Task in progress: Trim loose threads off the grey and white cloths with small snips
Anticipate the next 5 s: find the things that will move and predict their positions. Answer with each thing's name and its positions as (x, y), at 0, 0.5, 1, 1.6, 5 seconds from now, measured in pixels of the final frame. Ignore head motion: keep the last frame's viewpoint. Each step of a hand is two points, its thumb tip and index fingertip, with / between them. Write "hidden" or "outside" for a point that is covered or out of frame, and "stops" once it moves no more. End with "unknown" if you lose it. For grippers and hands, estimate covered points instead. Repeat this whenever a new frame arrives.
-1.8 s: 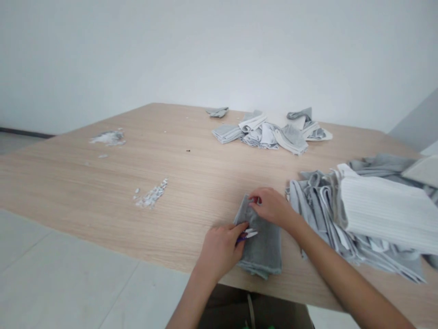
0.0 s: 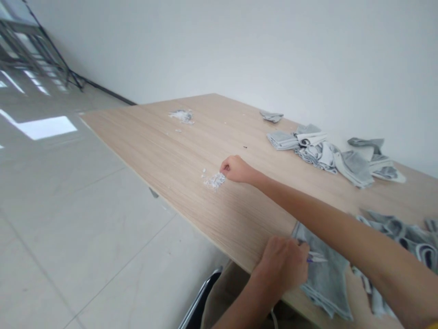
purple thread snips: (312, 257) (313, 256) (308, 251) (294, 243) hidden
folded grey cloth: (324, 272) (324, 272) (326, 261) outside hidden
left hand: (306, 261)/(303, 259) (305, 261)/(305, 257) (302, 256)/(309, 247) (303, 246)/(308, 237) unknown
right hand: (227, 173)/(222, 175) (247, 158)/(240, 156) (318, 236)/(308, 210) (434, 228)/(418, 219) (343, 175)/(346, 177)

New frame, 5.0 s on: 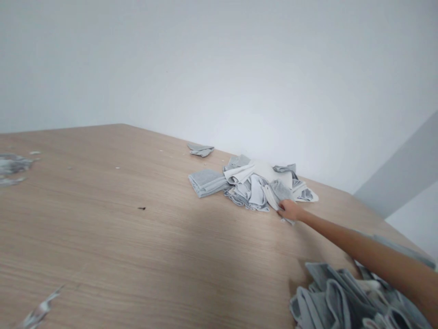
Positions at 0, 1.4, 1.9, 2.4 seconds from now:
purple thread snips: hidden hidden outside (435, 206)
light grey and white cloth: (280, 195) (409, 184) outside outside
right hand: (279, 212)/(282, 213) outside outside unknown

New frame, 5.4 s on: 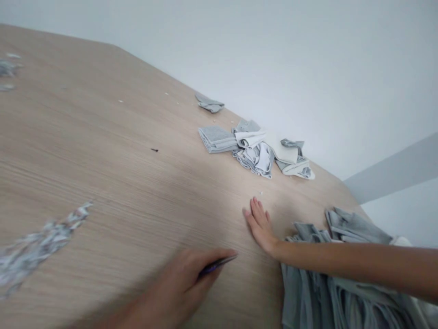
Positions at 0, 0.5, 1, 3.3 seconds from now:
purple thread snips: (218, 264) (206, 254) (211, 256) (214, 277)
left hand: (223, 269)/(236, 255) (216, 253)/(228, 242) (222, 256)/(234, 245) (222, 278)/(233, 266)
right hand: (247, 211)/(253, 201) (277, 190)/(273, 184) (253, 191)/(251, 185) unknown

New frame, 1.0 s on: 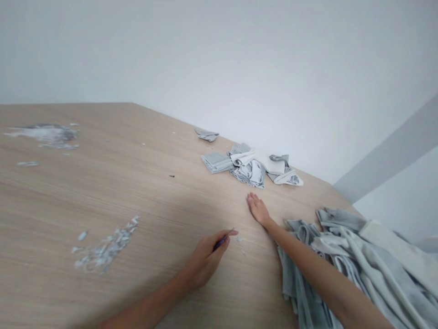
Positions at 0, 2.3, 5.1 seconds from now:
purple thread snips: (222, 240) (226, 256) (230, 260)
left hand: (230, 238)/(237, 233) (232, 253)/(239, 249) (231, 264)/(243, 256)

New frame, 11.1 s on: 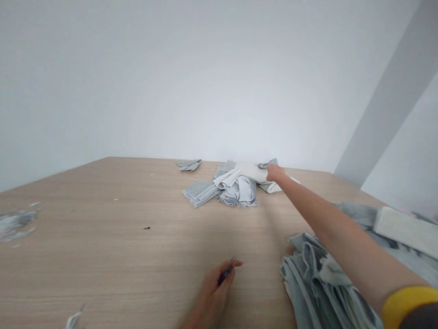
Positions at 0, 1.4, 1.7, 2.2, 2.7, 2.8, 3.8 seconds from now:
purple thread snips: (227, 271) hidden (219, 266) outside hidden hidden outside
folded white cloth: (250, 171) (270, 142) (271, 141) (216, 223) (162, 235) (181, 266) outside
right hand: (266, 177)/(267, 172) (285, 126)/(288, 124) (301, 112)/(301, 112) (265, 176)/(265, 178) (242, 203)/(232, 193) (252, 252)/(240, 237) outside

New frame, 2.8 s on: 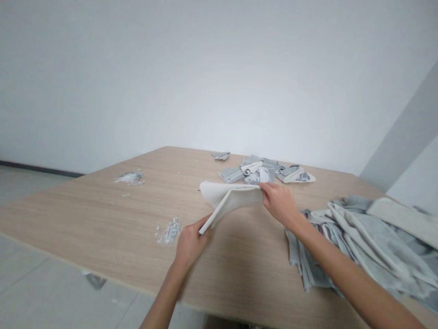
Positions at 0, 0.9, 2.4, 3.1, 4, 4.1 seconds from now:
purple thread snips: hidden (199, 279) (240, 248) (239, 262) (247, 268) (246, 267)
folded white cloth: (228, 196) (249, 245) stops
left hand: (208, 226)/(213, 216) (190, 281)/(204, 265) (251, 256)/(238, 263) (245, 262)/(242, 269) (243, 272)/(243, 272) (243, 272)/(243, 272)
right hand: (264, 190)/(259, 187) (285, 266)/(272, 255) (266, 260)/(262, 261) (267, 234)/(265, 238) (176, 227)/(167, 233) (175, 227)/(168, 231)

